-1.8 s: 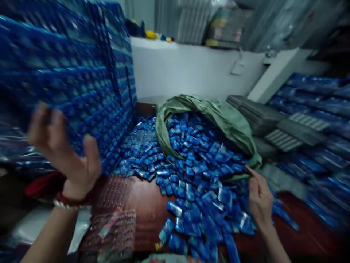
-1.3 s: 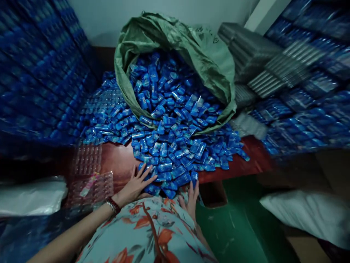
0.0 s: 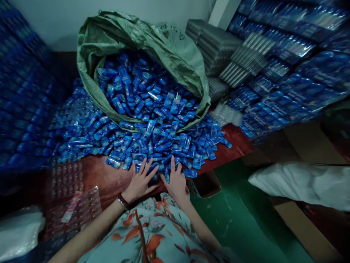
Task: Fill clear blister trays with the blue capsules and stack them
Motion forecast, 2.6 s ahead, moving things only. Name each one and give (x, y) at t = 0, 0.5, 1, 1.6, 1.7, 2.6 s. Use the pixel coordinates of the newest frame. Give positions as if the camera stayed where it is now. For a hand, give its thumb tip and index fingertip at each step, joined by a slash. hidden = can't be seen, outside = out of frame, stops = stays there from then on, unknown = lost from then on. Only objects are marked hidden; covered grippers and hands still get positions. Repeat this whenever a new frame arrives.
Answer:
left hand: (158, 183)/(159, 166) (168, 183)/(174, 171) (166, 183)/(175, 170) (166, 189)/(179, 185) (165, 190)/(178, 186) (175, 203)/(189, 199)
right hand: (163, 172)/(173, 157) (169, 181)/(180, 166) (167, 183)/(167, 173) (178, 196)/(179, 185) (186, 196)/(183, 189) unknown

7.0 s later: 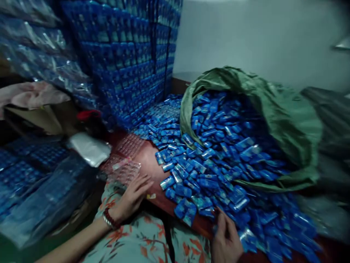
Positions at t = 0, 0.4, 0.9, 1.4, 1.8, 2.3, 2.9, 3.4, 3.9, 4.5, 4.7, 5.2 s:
clear blister tray: (122, 172) (121, 169) (142, 172) (146, 176) (146, 176) (143, 171) (139, 166) stops
small blue capsule bottle: hidden hidden hidden hidden (154, 152) (140, 161) (142, 160) (139, 155) (141, 156) stops
small blue capsule bottle: hidden hidden hidden hidden hidden hidden (163, 178) (160, 161) (150, 158) (149, 161) stops
small blue capsule bottle: (208, 213) (169, 171) hidden hidden hidden hidden hidden hidden hidden hidden hidden hidden
left hand: (143, 191)/(153, 183) (118, 185)/(123, 177) (145, 174)/(151, 169) (159, 162)/(159, 153) (154, 153)/(155, 151) (139, 164)/(141, 158) (138, 162)/(143, 159) (135, 157)/(140, 154) (137, 156)/(142, 156) (144, 156)/(148, 150) (157, 153)/(158, 151) (158, 149)/(161, 148)
right hand: (221, 217)/(218, 209) (172, 176)/(169, 171) (168, 154)/(170, 153) (177, 158)/(176, 156) (171, 163)/(168, 162) (144, 186)/(144, 174) (170, 179)/(162, 173) (163, 166)/(161, 159) (154, 159)/(149, 159) (154, 162)/(154, 155) (178, 161)/(176, 160) (177, 167)/(175, 162)

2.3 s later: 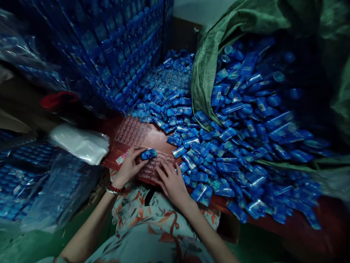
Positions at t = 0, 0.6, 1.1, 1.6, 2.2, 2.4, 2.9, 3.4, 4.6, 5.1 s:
small blue capsule bottle: hidden (178, 168) (174, 153) (159, 149) (160, 153) stops
small blue capsule bottle: hidden hidden hidden hidden hidden hidden (176, 136) (145, 155) stops
small blue capsule bottle: hidden hidden hidden hidden hidden hidden (194, 154) (157, 159) stops
small blue capsule bottle: hidden hidden hidden hidden hidden hidden hidden hidden (176, 146) (201, 155)
left hand: (147, 158)/(148, 149) (146, 156)/(152, 151) (141, 150)/(146, 145) (142, 149)/(148, 147) (152, 148)/(155, 140) (169, 143)/(169, 140) (169, 140)/(172, 137) (142, 157)/(148, 152) (182, 166)/(181, 166) (183, 163)/(184, 161)
right hand: (158, 180)/(155, 167) (185, 167)/(175, 161) (177, 157)/(173, 149) (164, 149)/(158, 148) (165, 153)/(163, 144) (194, 149)/(190, 146) (195, 157)/(191, 150) (164, 164)/(158, 159) (179, 146)/(178, 143) (201, 154)/(203, 147)

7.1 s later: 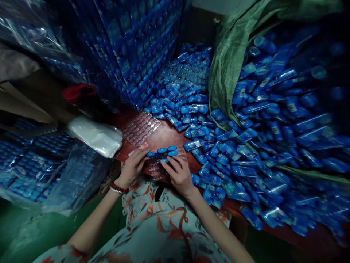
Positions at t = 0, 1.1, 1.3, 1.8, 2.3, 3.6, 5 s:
clear blister tray: (159, 164) (167, 161) (168, 161) (164, 159) (164, 158) (163, 161) (166, 168)
small blue capsule bottle: (151, 154) (160, 155) (161, 155) (157, 157) hidden hidden hidden
left hand: (148, 158)/(153, 150) (157, 160)/(166, 155) (154, 160)/(165, 156) (146, 162)/(158, 156) (154, 160)/(163, 157) (152, 160)/(163, 157) (164, 172)/(161, 156)
right hand: (172, 168)/(162, 162) (165, 172)/(157, 163) (164, 172)/(157, 163) (163, 173)/(155, 165) (162, 171)/(154, 164) (160, 172)/(154, 165) (172, 159)/(166, 154)

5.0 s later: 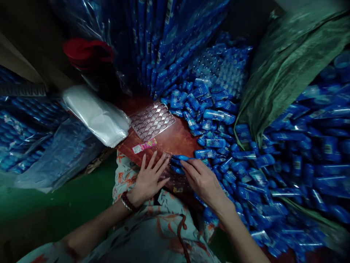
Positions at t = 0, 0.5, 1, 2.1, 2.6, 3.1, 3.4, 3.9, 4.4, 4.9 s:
clear blister tray: (174, 174) (173, 174) (181, 159) stops
small blue capsule bottle: hidden hidden hidden (208, 165) (182, 164) (182, 162) stops
small blue capsule bottle: hidden hidden (214, 167) (218, 182) (199, 170) (198, 171) (198, 167) stops
small blue capsule bottle: hidden hidden hidden hidden hidden hidden hidden hidden (171, 165) (179, 168)
small blue capsule bottle: hidden hidden hidden hidden hidden hidden (202, 164) (209, 173) (184, 169) (177, 172)
left hand: (168, 177)/(170, 159) (168, 177)/(169, 158) (170, 162)/(172, 146) (210, 172)/(213, 163) (173, 166)/(182, 164) (172, 166)/(182, 162) (193, 147)/(194, 142) (204, 132)/(203, 134) (167, 166)/(166, 162) (169, 171)/(181, 168)
right hand: (186, 169)/(180, 161) (182, 164)/(175, 162) (217, 161)/(211, 152) (214, 184)/(216, 177) (203, 174)/(193, 168) (200, 175)/(198, 164) (209, 172)/(212, 169) (221, 183)/(218, 173) (197, 178)/(189, 171) (191, 178)/(189, 167)

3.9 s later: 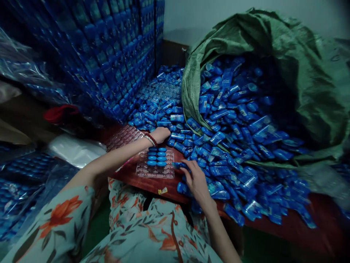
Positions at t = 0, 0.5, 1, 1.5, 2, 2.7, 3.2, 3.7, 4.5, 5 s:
small blue capsule bottle: hidden (140, 168) (150, 168) (149, 166) stops
small blue capsule bottle: (180, 165) (160, 169) (153, 174) (152, 168) (159, 162) (161, 165) stops
small blue capsule bottle: hidden hidden hidden hidden hidden hidden hidden (157, 126) (132, 173) (147, 174)
small blue capsule bottle: hidden hidden hidden hidden hidden hidden hidden (177, 132) (172, 173) (161, 174)
left hand: (166, 136)/(167, 137) (138, 170)/(138, 167) (144, 175)/(152, 168) (145, 170)/(152, 165) (136, 147)/(138, 147) (153, 129)/(155, 121) (149, 128)/(147, 126) (155, 127)/(159, 122) (131, 175)/(132, 167) (142, 181)/(152, 171)
right hand: (183, 167)/(180, 161) (166, 171)/(159, 169) (159, 172)/(156, 165) (152, 175)/(149, 169) (154, 165)/(150, 161) (170, 128)/(167, 124) (164, 126)/(165, 120) (173, 132)/(177, 125) (176, 170)/(177, 165) (168, 179)/(160, 173)

